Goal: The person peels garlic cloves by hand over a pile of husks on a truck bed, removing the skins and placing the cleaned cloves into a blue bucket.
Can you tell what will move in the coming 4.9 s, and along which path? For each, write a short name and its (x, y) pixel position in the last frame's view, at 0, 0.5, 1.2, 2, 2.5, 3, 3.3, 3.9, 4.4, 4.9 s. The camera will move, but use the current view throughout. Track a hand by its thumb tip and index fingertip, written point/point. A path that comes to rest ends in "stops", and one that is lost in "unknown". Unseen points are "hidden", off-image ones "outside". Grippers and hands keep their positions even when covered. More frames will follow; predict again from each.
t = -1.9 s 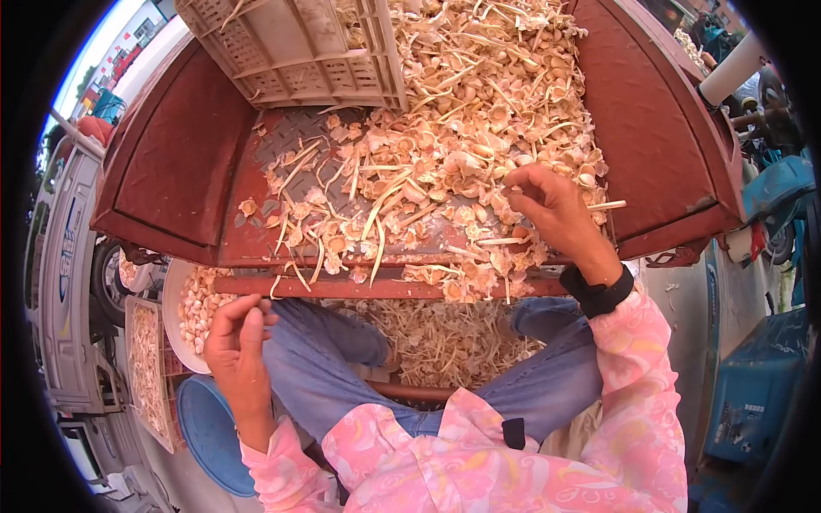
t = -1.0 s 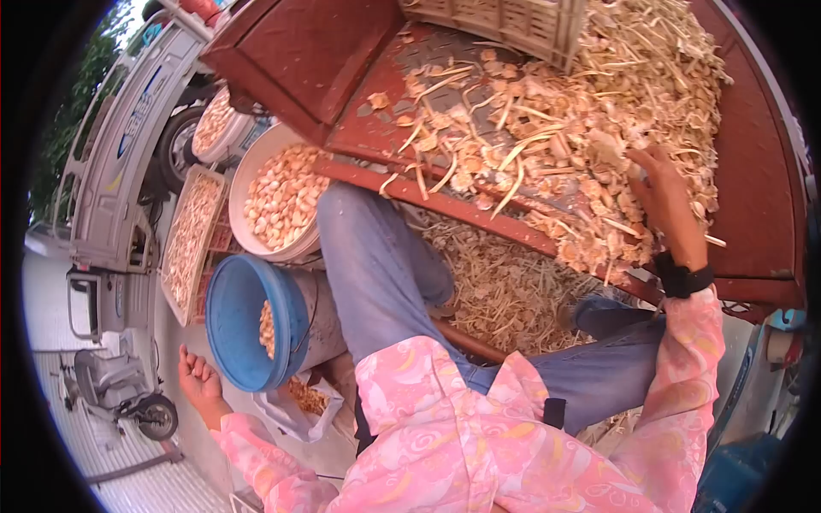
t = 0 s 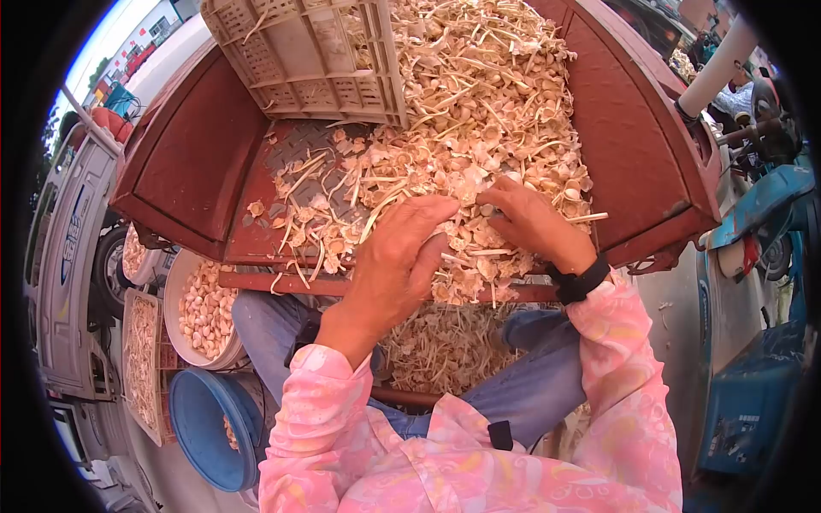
slender garlic clove: hidden hidden (457, 239) (425, 287) (431, 300) (438, 285) hidden hidden hidden hidden
left hand: (440, 238)/(453, 207) (461, 235)/(463, 220) (445, 231)/(465, 229) (431, 283)/(438, 279) (442, 303)/(442, 296) (437, 262)/(443, 261) (470, 244)/(467, 241) (426, 239)/(432, 249) (416, 242)/(425, 237) (448, 228)/(450, 221)
right hand: (499, 221)/(486, 203) (490, 220)/(492, 206) (480, 233)/(472, 214) (453, 303)/(454, 289) (454, 300)/(463, 292) (483, 247)/(484, 234) (469, 247)/(471, 239) (464, 292)/(470, 281) (481, 225)/(465, 190) (463, 220)/(461, 190)

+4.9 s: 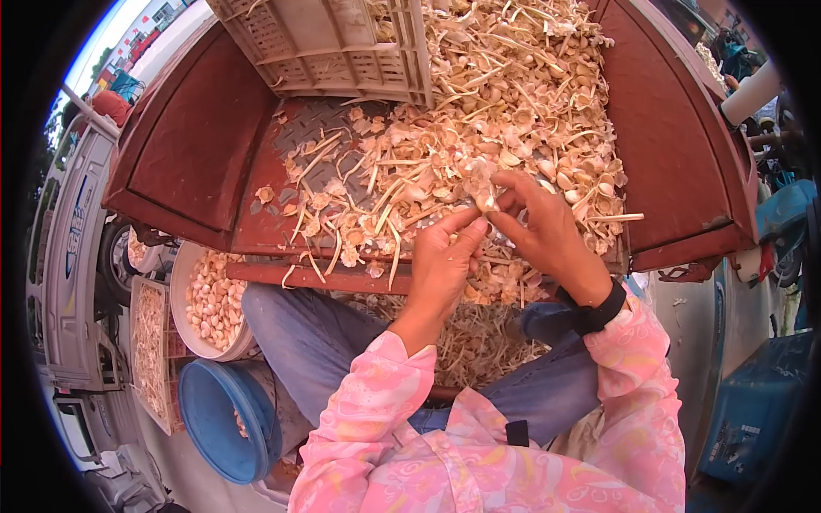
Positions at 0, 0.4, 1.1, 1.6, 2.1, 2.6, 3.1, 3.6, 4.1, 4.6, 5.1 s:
slender garlic clove: hidden hidden hidden (455, 287) hidden hidden hidden (454, 272) (424, 259) (427, 276) (354, 340)
pale garlic clove: (484, 199) (486, 221) (477, 271) (465, 262) (449, 247) (460, 240) (456, 245) (475, 238) (461, 236) (446, 234) (191, 303)
white garlic clove: hidden hidden hidden hidden hidden hidden hidden hidden (495, 168) (459, 223) (261, 266)
left hand: (481, 222)/(481, 213) (489, 227)/(482, 221) (480, 277)/(482, 261) (454, 250)/(473, 246) (486, 232)/(484, 223) (494, 228)/(494, 227) (481, 240)/(490, 228) (461, 244)/(477, 230) (423, 229)/(441, 220) (424, 242)/(440, 231) (179, 304)/(185, 305)
right hand: (499, 215)/(497, 181) (507, 222)/(501, 195) (499, 276)/(509, 268) (509, 219)/(513, 204) (505, 222)/(514, 213) (506, 238)/(509, 226) (499, 229)/(509, 223) (532, 209)/(542, 210) (497, 173)/(511, 184) (474, 218)/(490, 230) (262, 272)/(274, 274)

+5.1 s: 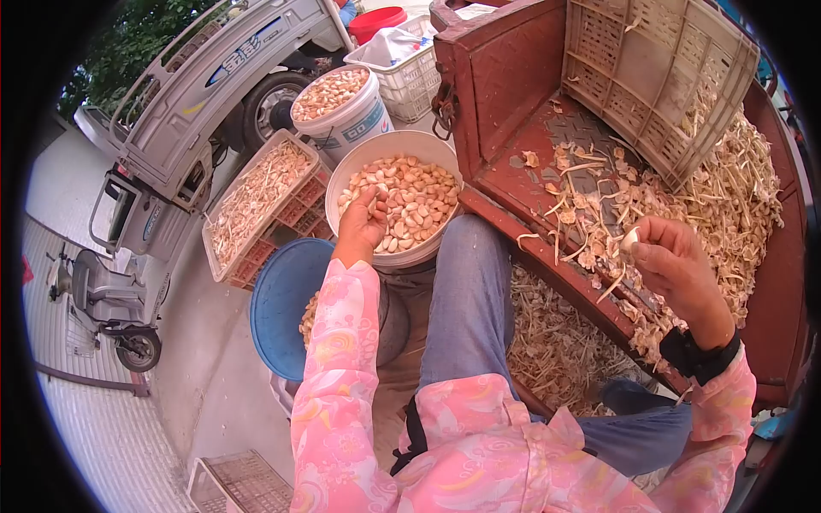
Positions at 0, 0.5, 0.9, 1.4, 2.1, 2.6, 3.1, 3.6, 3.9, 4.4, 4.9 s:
slender garlic clove: (587, 327) (509, 340) (309, 334) hidden hidden hidden hidden hidden hidden hidden hidden
white garlic clove: (629, 240) (535, 316) (312, 308) (282, 294) hidden hidden hidden hidden hidden hidden hidden
small garlic clove: hidden hidden hidden hidden hidden hidden (672, 295) (654, 291) (649, 291) hidden hidden
left hand: (370, 184)/(373, 189) (524, 309)/(541, 315) (292, 307)/(309, 306) (272, 292)/(277, 292) (270, 384)/(265, 379) (666, 294)/(665, 277) (676, 300)/(678, 287) (651, 293)/(653, 284) (648, 291)/(653, 279) (656, 296)/(662, 283) (664, 311)/(664, 305)
right hand: (633, 246)/(632, 252) (538, 327)/(544, 322) (390, 323)/(402, 300) (490, 289)/(485, 275) (678, 292)/(676, 276) (682, 289)/(687, 280) (682, 297)/(679, 298) (676, 291)/(680, 280) (674, 288)/(677, 279) (664, 305)/(665, 293) (670, 308)/(672, 306)

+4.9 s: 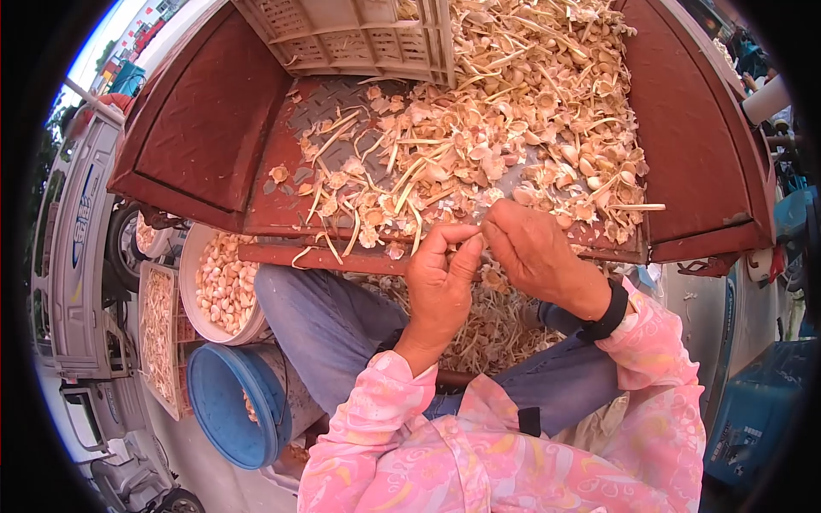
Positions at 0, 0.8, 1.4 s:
plump garlic clove: (481, 230) (213, 269) hidden
left hand: (476, 242)/(477, 233) (183, 276)/(211, 234) (194, 272)/(211, 265)
right hand: (482, 234)/(492, 227) (516, 224)/(542, 231) (516, 228)/(536, 232)

